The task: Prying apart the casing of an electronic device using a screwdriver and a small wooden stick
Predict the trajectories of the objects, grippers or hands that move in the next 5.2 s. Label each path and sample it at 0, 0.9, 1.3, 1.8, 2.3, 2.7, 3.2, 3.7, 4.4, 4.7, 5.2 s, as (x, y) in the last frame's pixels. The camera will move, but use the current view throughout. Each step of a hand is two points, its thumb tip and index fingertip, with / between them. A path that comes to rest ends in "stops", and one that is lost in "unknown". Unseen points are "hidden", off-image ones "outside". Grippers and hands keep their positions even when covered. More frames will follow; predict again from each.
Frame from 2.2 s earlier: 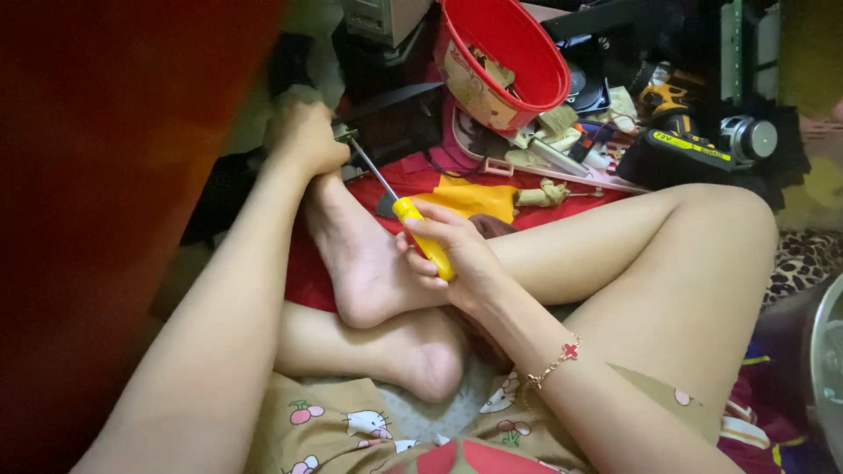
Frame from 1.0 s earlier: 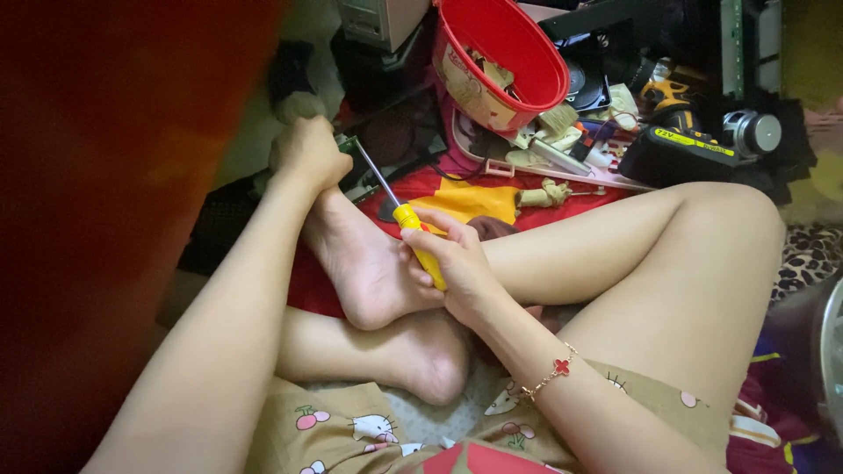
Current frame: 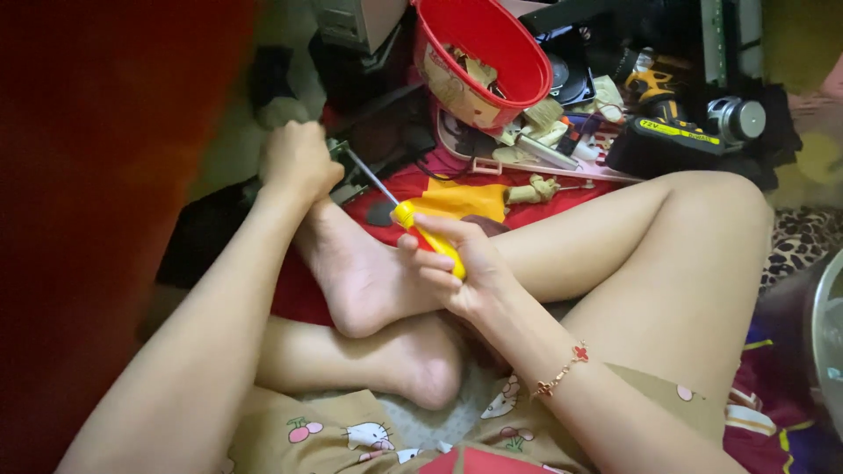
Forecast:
yellow and red screwdriver: (402, 211) (427, 185) (408, 198) (407, 215) (418, 198) (410, 212) (426, 204) (423, 211) (419, 227) (418, 220) (419, 219)
black plastic panel with green circuit board: (335, 150) (341, 154) (337, 150) (339, 157) (340, 157) (343, 160) (346, 161) (351, 160) stops
right hand: (420, 215)/(405, 225) (446, 244)/(418, 176) (409, 212)/(417, 198) (403, 234)/(411, 203) (430, 233)/(444, 189) (431, 202)/(420, 228) (431, 230)/(442, 208) (420, 228)/(433, 225) (439, 225)/(426, 257) (440, 219)/(418, 246) (442, 219)/(421, 245)

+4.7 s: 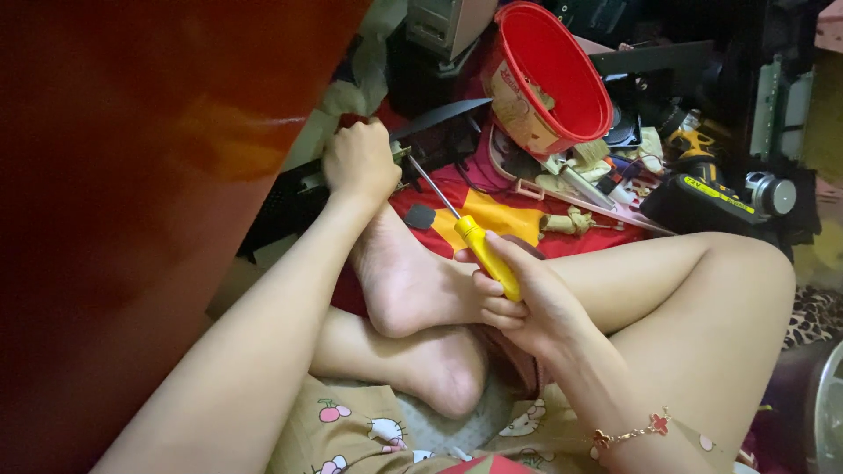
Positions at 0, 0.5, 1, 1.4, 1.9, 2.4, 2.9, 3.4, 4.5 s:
right hand: (490, 231)/(460, 253) (493, 232)/(464, 253) (494, 228)/(462, 252) (493, 231)/(464, 254) (483, 263)/(477, 219) (472, 275)/(478, 249) (470, 276)/(483, 234) (472, 268)/(485, 247) (478, 267)/(497, 245)

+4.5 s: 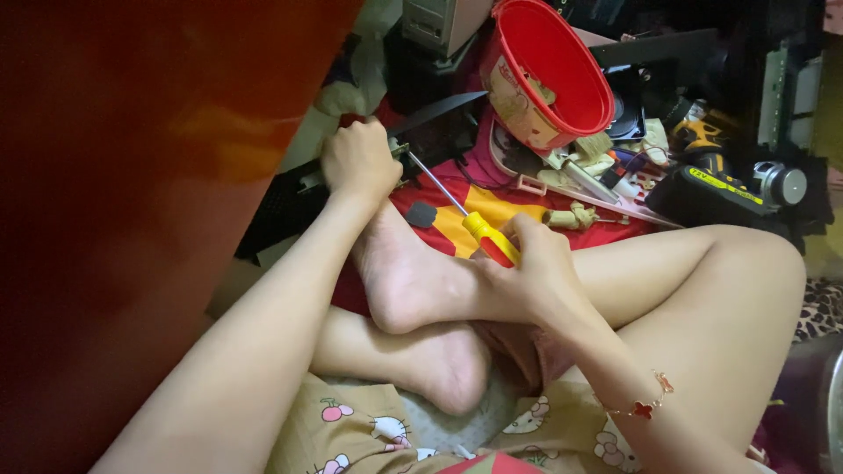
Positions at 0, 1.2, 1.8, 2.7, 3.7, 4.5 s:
yellow and red screwdriver: (473, 222) (475, 212) (510, 232) (486, 226) stops
left hand: (374, 155)/(369, 145) (379, 160)/(369, 143) (377, 154)/(371, 144) (375, 134)/(381, 132) (380, 154)/(372, 119) (389, 156)/(381, 118)
right hand: (480, 261)/(499, 239) (485, 250)/(497, 212) (532, 252)/(541, 223) (410, 197)/(431, 192) (469, 173)/(462, 169) (620, 114)/(628, 121)

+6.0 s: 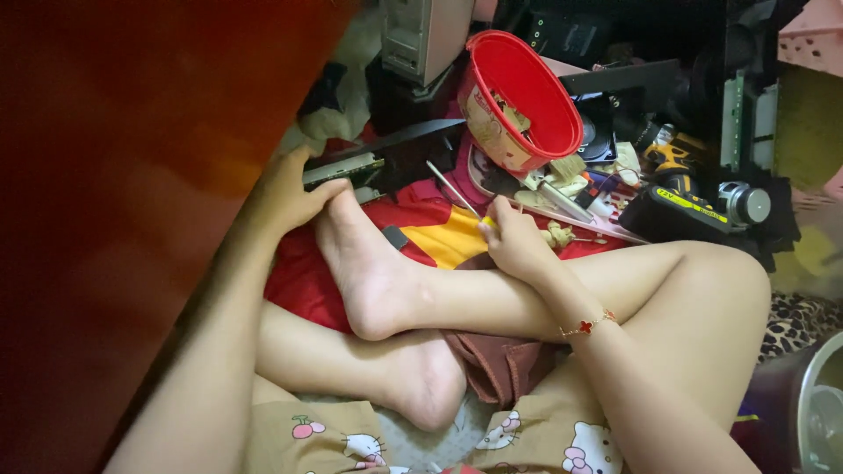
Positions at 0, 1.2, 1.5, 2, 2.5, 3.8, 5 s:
yellow and red screwdriver: (486, 222) (506, 189) (434, 237) (395, 262) (394, 259) (388, 265) (369, 255)
black plastic panel with green circuit board: (348, 167) (364, 155) (364, 167) stops
left hand: (342, 187)/(316, 162) (347, 172)/(334, 151) (348, 182)/(344, 161) (337, 199)/(346, 154) (335, 188)/(345, 151) (318, 192)/(348, 151) (325, 216)/(351, 166)
right hand: (479, 226)/(489, 220) (501, 180)/(505, 189) (437, 240)/(427, 221) (398, 264)/(386, 243) (398, 257)/(383, 241) (388, 267)/(380, 250) (375, 255)/(374, 248)

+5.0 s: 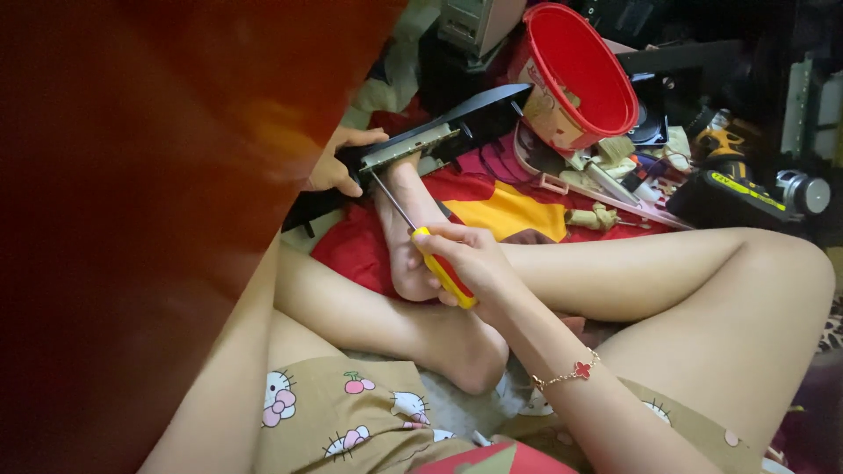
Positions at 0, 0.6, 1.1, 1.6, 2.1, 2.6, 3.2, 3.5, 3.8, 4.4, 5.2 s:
yellow and red screwdriver: (420, 236) (421, 244) (418, 245) (419, 238) (434, 246) (443, 219) (454, 223) (447, 227) (432, 217) (453, 226) (448, 228)
left hand: (359, 198)/(387, 148) (359, 195)/(388, 140) (365, 187)/(394, 140) (350, 136)/(340, 161) (354, 145)/(351, 170) (348, 152)/(352, 183) (361, 152)/(348, 171) (363, 152)/(354, 177) (358, 151)/(346, 178) (397, 170)/(344, 173) (392, 173)/(350, 172)
right hand: (413, 238)/(410, 231) (416, 248)/(411, 237) (410, 255)/(411, 256) (440, 231)/(422, 253) (448, 240)/(440, 258) (461, 236)/(446, 204) (481, 218)/(472, 245) (465, 223)/(452, 244) (464, 242)/(428, 202) (469, 225)/(453, 241) (462, 273)/(459, 244)

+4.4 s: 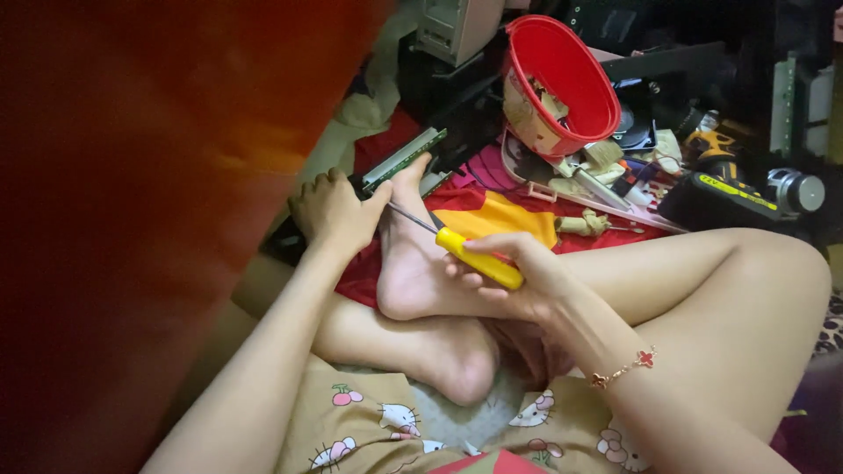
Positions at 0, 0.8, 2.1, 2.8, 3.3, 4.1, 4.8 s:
yellow and red screwdriver: (447, 238) (443, 240) (442, 239) (457, 250) (452, 262) (429, 267) (439, 256)
left hand: (392, 182)/(340, 187) (387, 185)/(346, 185) (373, 190)/(345, 188) (407, 231)/(416, 209) (425, 239)/(411, 254) (442, 244)/(430, 237) (450, 242)/(441, 227)
right hand: (462, 237)/(448, 253) (458, 285)/(455, 255) (466, 278)/(474, 257) (479, 287)/(481, 253) (474, 302)/(480, 272) (434, 300)/(453, 290) (442, 281)/(466, 271)

